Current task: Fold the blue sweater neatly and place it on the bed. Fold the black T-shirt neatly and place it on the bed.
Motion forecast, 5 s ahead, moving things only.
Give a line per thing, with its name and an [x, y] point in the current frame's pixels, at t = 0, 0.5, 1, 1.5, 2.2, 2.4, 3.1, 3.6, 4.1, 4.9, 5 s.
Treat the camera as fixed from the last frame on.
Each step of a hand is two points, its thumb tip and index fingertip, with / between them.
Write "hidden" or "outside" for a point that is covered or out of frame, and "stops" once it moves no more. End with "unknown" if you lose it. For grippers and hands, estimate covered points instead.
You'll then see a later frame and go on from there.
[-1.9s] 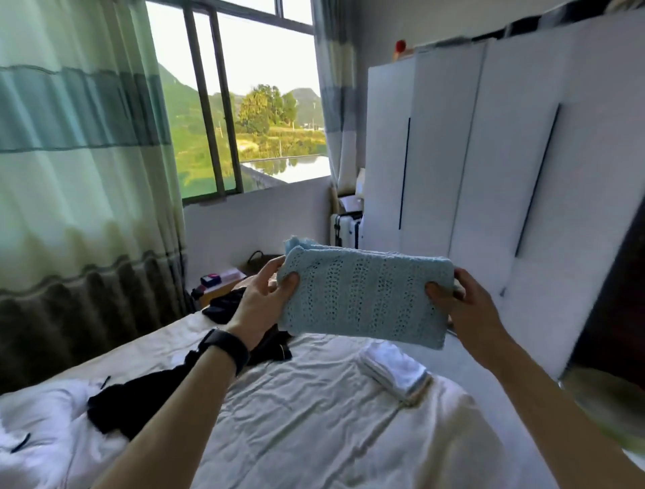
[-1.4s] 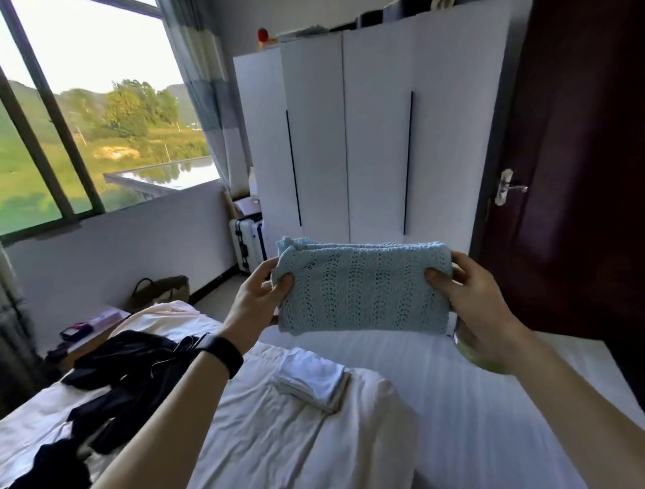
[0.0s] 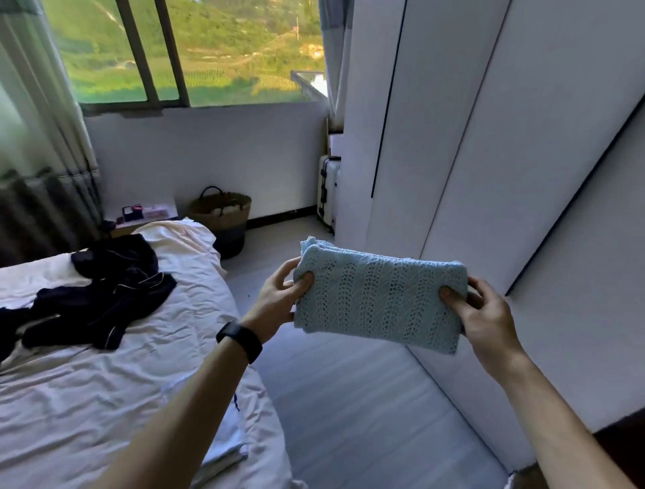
light blue knit sweater: [381, 298] [338, 310] [280, 347] [218, 382] [204, 407] [199, 415] stops
left hand: [311, 275]/[312, 261] [289, 309]/[283, 302] [246, 369]/[240, 367] [205, 413]/[199, 413] [191, 418]/[172, 450] [201, 390]/[177, 406] [200, 408]/[173, 427] [195, 405]/[172, 423] [190, 402]/[168, 413] outside unknown
right hand: [443, 290]/[447, 275] [376, 280]/[373, 270] [290, 302]/[285, 299] [201, 335]/[194, 335] [182, 365]/[173, 359] [183, 382]/[166, 389] [176, 401]/[165, 406] [179, 400]/[165, 408] [169, 364]/[157, 380] [61, 463]/outside outside

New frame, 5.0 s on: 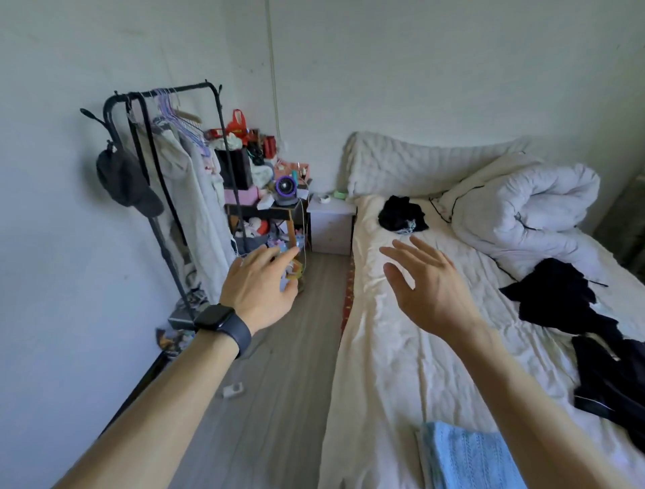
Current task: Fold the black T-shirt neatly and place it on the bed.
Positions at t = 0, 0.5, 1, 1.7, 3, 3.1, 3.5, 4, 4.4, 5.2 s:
black T-shirt with butterfly logo: [405, 217] [405, 217] [405, 217] [405, 217] [396, 216] [396, 208] [411, 173] [427, 160] [428, 157] [440, 147]
left hand: [293, 276]/[294, 245] [259, 195]/[268, 178] [291, 164]/[295, 154] [340, 166]/[344, 163] [372, 210]/[378, 212] [374, 207]/[379, 211] [415, 160]/[418, 165] [438, 133]/[440, 133] [451, 106]/[451, 107] [449, 110]/[454, 109]
right hand: [390, 267]/[384, 249] [354, 201]/[356, 191] [360, 179]/[362, 173] [375, 173]/[379, 170] [399, 215]/[400, 218] [406, 207]/[407, 208] [429, 160]/[427, 155] [444, 134]/[445, 132] [441, 140]/[442, 144] [466, 109]/[469, 115]

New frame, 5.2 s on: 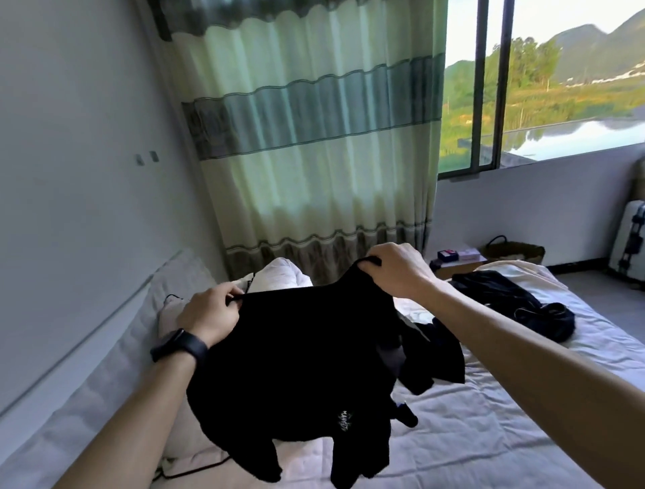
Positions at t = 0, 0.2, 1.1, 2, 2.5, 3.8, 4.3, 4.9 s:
black T-shirt with butterfly logo: [302, 368] [319, 377] [339, 403] [344, 381] [304, 427] outside outside outside
left hand: [244, 300]/[245, 292] [341, 301]/[326, 269] [298, 323]/[294, 299] [237, 266]/[239, 264] [216, 327]/[216, 338] outside [277, 484]/outside [317, 455]/[309, 440]
right hand: [360, 261]/[367, 265] [333, 271]/[328, 269] [353, 309]/[354, 310] [403, 342]/[398, 349] [396, 379]/[396, 367] outside [504, 433]/[522, 444] [415, 463]/[418, 432]

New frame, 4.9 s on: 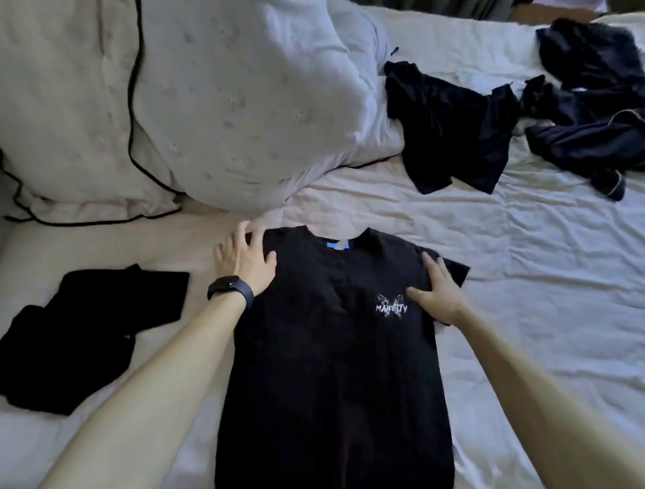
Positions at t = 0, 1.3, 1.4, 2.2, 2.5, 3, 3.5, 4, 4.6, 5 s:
black T-shirt with butterfly logo: [338, 368] [344, 391] [343, 397] [332, 374] [332, 374] [346, 361] [372, 355] [384, 357] [343, 364] [343, 364]
left hand: [271, 255]/[262, 234] outside outside [340, 381]/[336, 346] [336, 377]/[333, 344] [423, 318]/[423, 293] [473, 295]/[468, 280] [489, 292]/[483, 280] [361, 316]/[354, 288] [225, 308]/[211, 300]
right hand: [407, 292]/[423, 256] outside outside [364, 397]/[372, 365] [400, 392]/[416, 368] [463, 303]/[465, 303] [481, 327]/[475, 346] [495, 343]/[491, 351] [398, 302]/[410, 279] [315, 304]/[330, 277]

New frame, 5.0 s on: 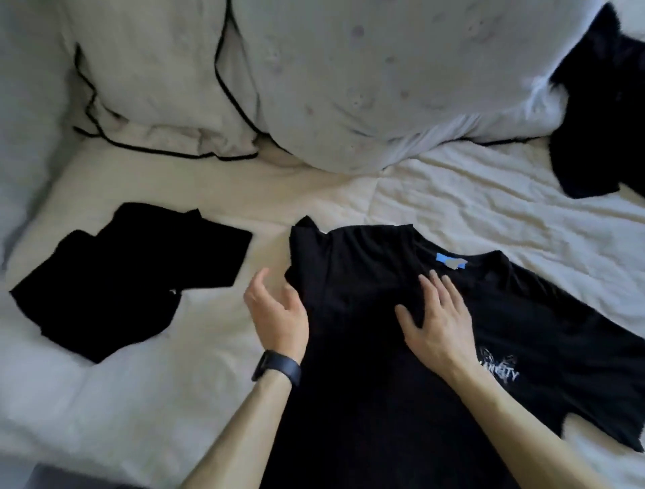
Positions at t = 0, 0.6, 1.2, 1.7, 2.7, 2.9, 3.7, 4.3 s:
black T-shirt with butterfly logo: [408, 388] [376, 375] [383, 363] [421, 396] [404, 400] [409, 391] [424, 403] [420, 400]
left hand: [285, 284]/[269, 270] [245, 270]/[247, 270] [244, 281]/[246, 285] [357, 410]/[385, 378] [325, 312]/[307, 302] [353, 259]/[328, 247] [335, 293]/[315, 278] [330, 333]/[311, 302]
right hand: [398, 305]/[422, 274] [286, 224]/[264, 216] [259, 238]/[255, 232] [464, 345]/[424, 319] [369, 256]/[384, 250] [376, 320]/[402, 338] [379, 337]/[386, 353] [424, 322]/[426, 331]

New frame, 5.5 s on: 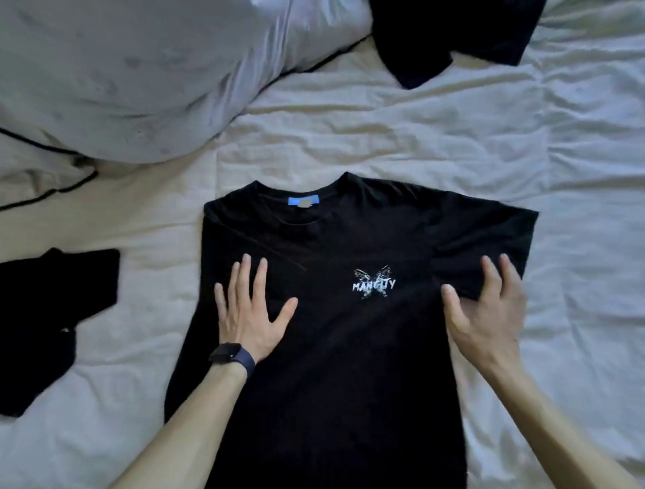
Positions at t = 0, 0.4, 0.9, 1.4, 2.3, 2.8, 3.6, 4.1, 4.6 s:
black T-shirt with butterfly logo: [328, 338] [343, 321] [372, 320] [328, 344] [342, 328] [349, 329] [324, 335] [319, 355] [308, 406]
left hand: [293, 300]/[262, 261] [470, 237]/[473, 204] [510, 222]/[517, 218] [309, 253]/[352, 255] [430, 201]/[416, 196] [424, 205]/[412, 183] [369, 384]/[356, 339] outside/[189, 478] outside
right hand: [448, 285]/[486, 261] [497, 271]/[517, 280] [505, 287]/[515, 290] [388, 346]/[394, 314] [427, 283]/[416, 292] [415, 309]/[415, 327] [389, 384]/[395, 343] outside/[453, 483] outside

